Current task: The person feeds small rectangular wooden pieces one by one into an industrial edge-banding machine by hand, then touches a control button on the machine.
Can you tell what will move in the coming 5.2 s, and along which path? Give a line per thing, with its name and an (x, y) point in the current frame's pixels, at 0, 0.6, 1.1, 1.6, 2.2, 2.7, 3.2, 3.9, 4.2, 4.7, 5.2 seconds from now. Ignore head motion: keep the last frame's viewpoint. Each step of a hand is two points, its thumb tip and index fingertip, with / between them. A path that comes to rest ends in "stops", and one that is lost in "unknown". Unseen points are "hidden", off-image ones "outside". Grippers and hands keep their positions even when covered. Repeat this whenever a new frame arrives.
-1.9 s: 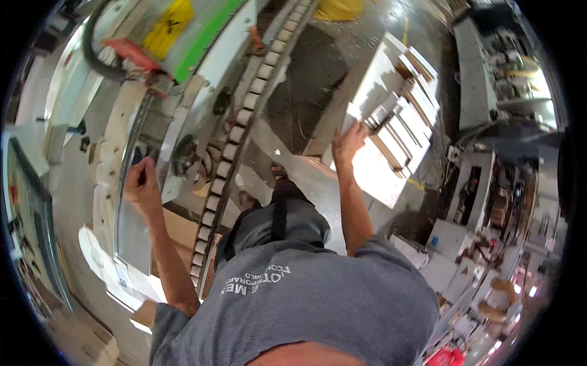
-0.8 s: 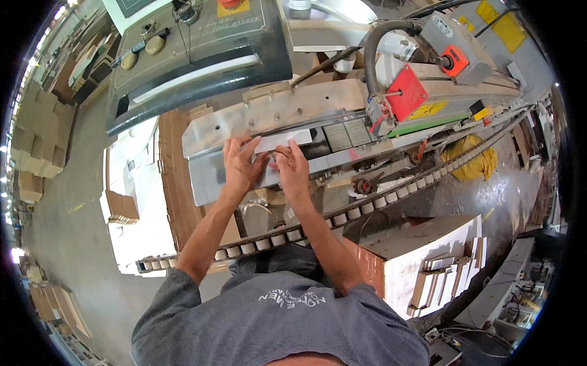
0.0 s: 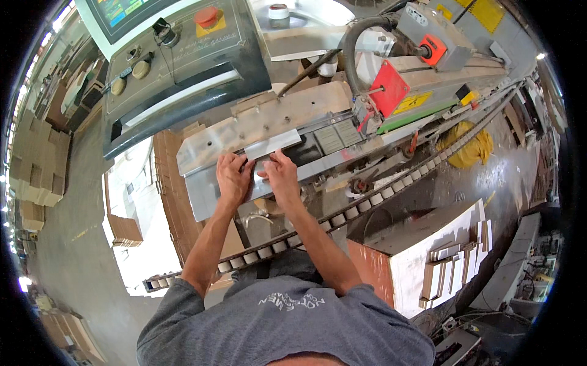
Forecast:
small white wooden strip: (272, 145) (310, 128) (332, 121) hidden hidden hidden hidden hidden hidden hidden hidden
small white wooden strip: hidden hidden hidden hidden (428, 227) (437, 231) (362, 172) stops
left hand: (251, 162)/(246, 158) (288, 146)/(283, 144) (330, 130)/(322, 129) (307, 127)/(304, 125) (326, 171)/(327, 168) (328, 182)/(329, 180) (356, 200)/(363, 188) (345, 241)/(357, 231) (417, 248)/(423, 235) (431, 230)/(436, 219) (425, 241)/(427, 230)
right hand: (266, 161)/(266, 157) (302, 146)/(304, 146) (332, 158)/(337, 145) (373, 209)/(383, 198) (421, 225)/(433, 224) (427, 229)/(438, 227) (395, 229)/(404, 222) (362, 267)/(368, 261) (369, 273)/(373, 268) (380, 277)/(382, 272) (378, 277)/(378, 271)

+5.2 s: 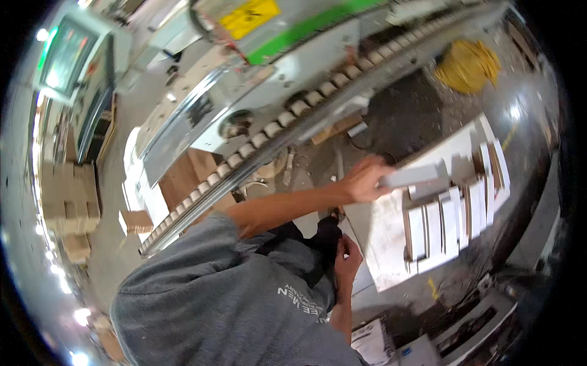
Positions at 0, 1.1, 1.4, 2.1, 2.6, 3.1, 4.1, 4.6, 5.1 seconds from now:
small white wooden strip: (410, 176) (192, 105) (197, 98) (231, 71) hidden hidden hidden hidden hidden
small white wooden strip: hidden hidden hidden hidden hidden (427, 261) (203, 138) (182, 121) (183, 119)
left hand: (390, 193)/(393, 178) (186, 127)/(180, 121) (190, 118)/(188, 116) (228, 86)/(226, 88) (199, 115)/(199, 115) (251, 162)/(251, 160) (197, 157)/(193, 137) (177, 141)/(168, 132) (174, 139)/(170, 137)
right hand: (343, 243)/(345, 236) (188, 123)/(194, 118) (194, 116)/(196, 116) (229, 85)/(238, 76) (286, 163)/(292, 146) (422, 261)/(430, 273) (222, 143)/(208, 125) (184, 132)/(193, 119) (180, 132)/(186, 126)

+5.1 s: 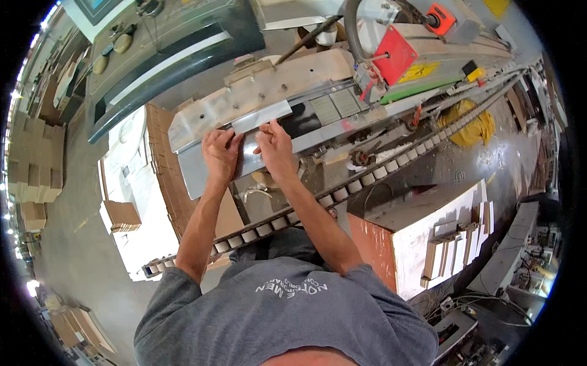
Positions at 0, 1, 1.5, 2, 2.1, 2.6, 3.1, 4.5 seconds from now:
small white wooden strip: (261, 117) (334, 90) hidden hidden hidden hidden hidden hidden
small white wooden strip: hidden hidden hidden (424, 283) (427, 284) (403, 232) (278, 128) (313, 98)
left hand: (239, 137)/(233, 133) (332, 103)/(324, 103) (296, 136)/(295, 133) (354, 193)/(356, 190) (353, 193)/(355, 191) (377, 230)/(401, 215) (266, 145)/(264, 124) (291, 113)/(286, 111)
right hand: (258, 133)/(261, 126) (333, 114)/(334, 105) (401, 221)/(410, 212) (419, 278)/(425, 284) (420, 282)/(420, 288) (401, 262)/(413, 247) (301, 156)/(304, 138) (312, 109)/(313, 111)

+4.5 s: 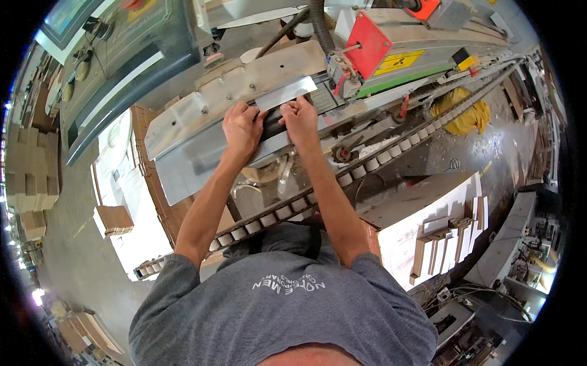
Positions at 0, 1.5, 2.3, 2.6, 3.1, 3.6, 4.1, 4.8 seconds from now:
small white wooden strip: hidden (412, 278) (314, 185) (245, 125) (235, 121) (242, 118) (288, 94) hidden
left hand: (263, 112)/(258, 110) (338, 190)/(338, 185) (293, 203)/(308, 180) (236, 141)/(230, 119) (217, 141)/(208, 133) (222, 138)/(215, 139) (268, 114)/(262, 116) (287, 108)/(288, 103)
right hand: (284, 106)/(287, 108) (409, 272)/(413, 279) (334, 200)/(341, 173) (248, 155)/(252, 137) (234, 137)/(235, 135) (240, 134)/(244, 138) (289, 108)/(290, 112) (352, 196)/(356, 181)

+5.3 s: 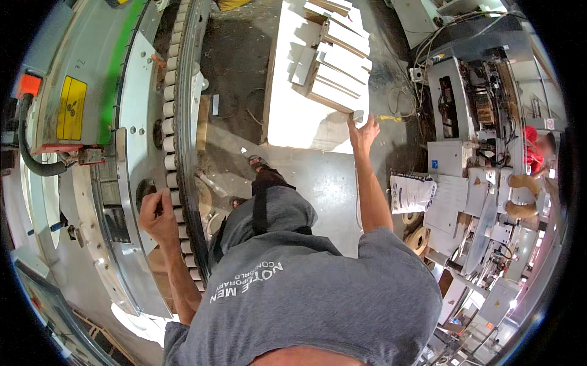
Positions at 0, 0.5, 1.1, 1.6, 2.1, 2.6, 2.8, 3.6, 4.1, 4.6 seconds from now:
small white wooden strip: (360, 115) (382, 114) (128, 230) (110, 231) (111, 228) (103, 192) (102, 176) hidden hidden hidden
small white wooden strip: hidden hidden hidden hidden hidden hidden hidden hidden (353, 109) (260, 130)
left hand: (165, 191)/(164, 190) (182, 195)/(179, 191) (147, 243)/(127, 240) (125, 252)/(114, 256) (125, 250)/(121, 254) (114, 216)/(113, 221) (111, 200)/(110, 206) (110, 226)/(108, 225) (156, 199)/(153, 195) (198, 202)/(181, 187)
right hand: (351, 121)/(372, 113) (368, 132)/(370, 131) (154, 205)/(134, 190) (121, 236)/(118, 223) (121, 237)/(123, 229) (113, 199)/(116, 195) (112, 182)/(114, 176) (238, 156)/(229, 143) (343, 112)/(359, 105) (290, 151)/(279, 130)

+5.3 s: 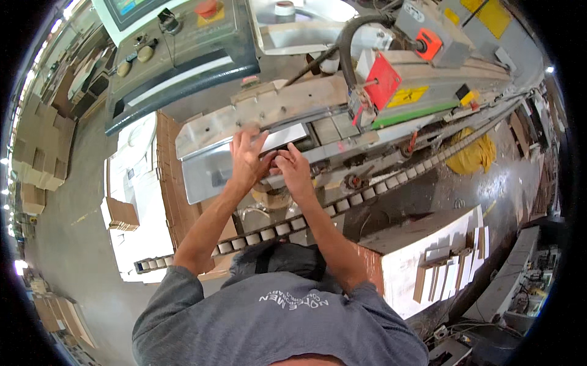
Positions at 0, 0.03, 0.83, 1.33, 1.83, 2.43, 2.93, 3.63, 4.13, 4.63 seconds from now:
small white wooden strip: (280, 137) (278, 137) (278, 129) (316, 117) (339, 109) hidden hidden hidden hidden hidden
small white wooden strip: hidden hidden hidden hidden hidden (426, 274) (428, 274) (288, 151) (272, 132) (273, 132)
left hand: (268, 154)/(266, 134) (266, 153)/(264, 134) (256, 145)/(252, 142) (295, 132)/(291, 130) (339, 117)/(329, 117) (322, 175)/(319, 175) (339, 187)/(338, 186) (273, 173)/(270, 152) (252, 151)/(245, 137) (251, 149)/(247, 146)
right hand: (279, 156)/(284, 145) (276, 153)/(281, 143) (275, 140)/(278, 143) (311, 129)/(317, 131) (332, 176)/(337, 161) (417, 282)/(436, 280) (420, 287)/(428, 281) (292, 161)/(291, 158) (270, 146)/(276, 138) (270, 145)/(270, 143)

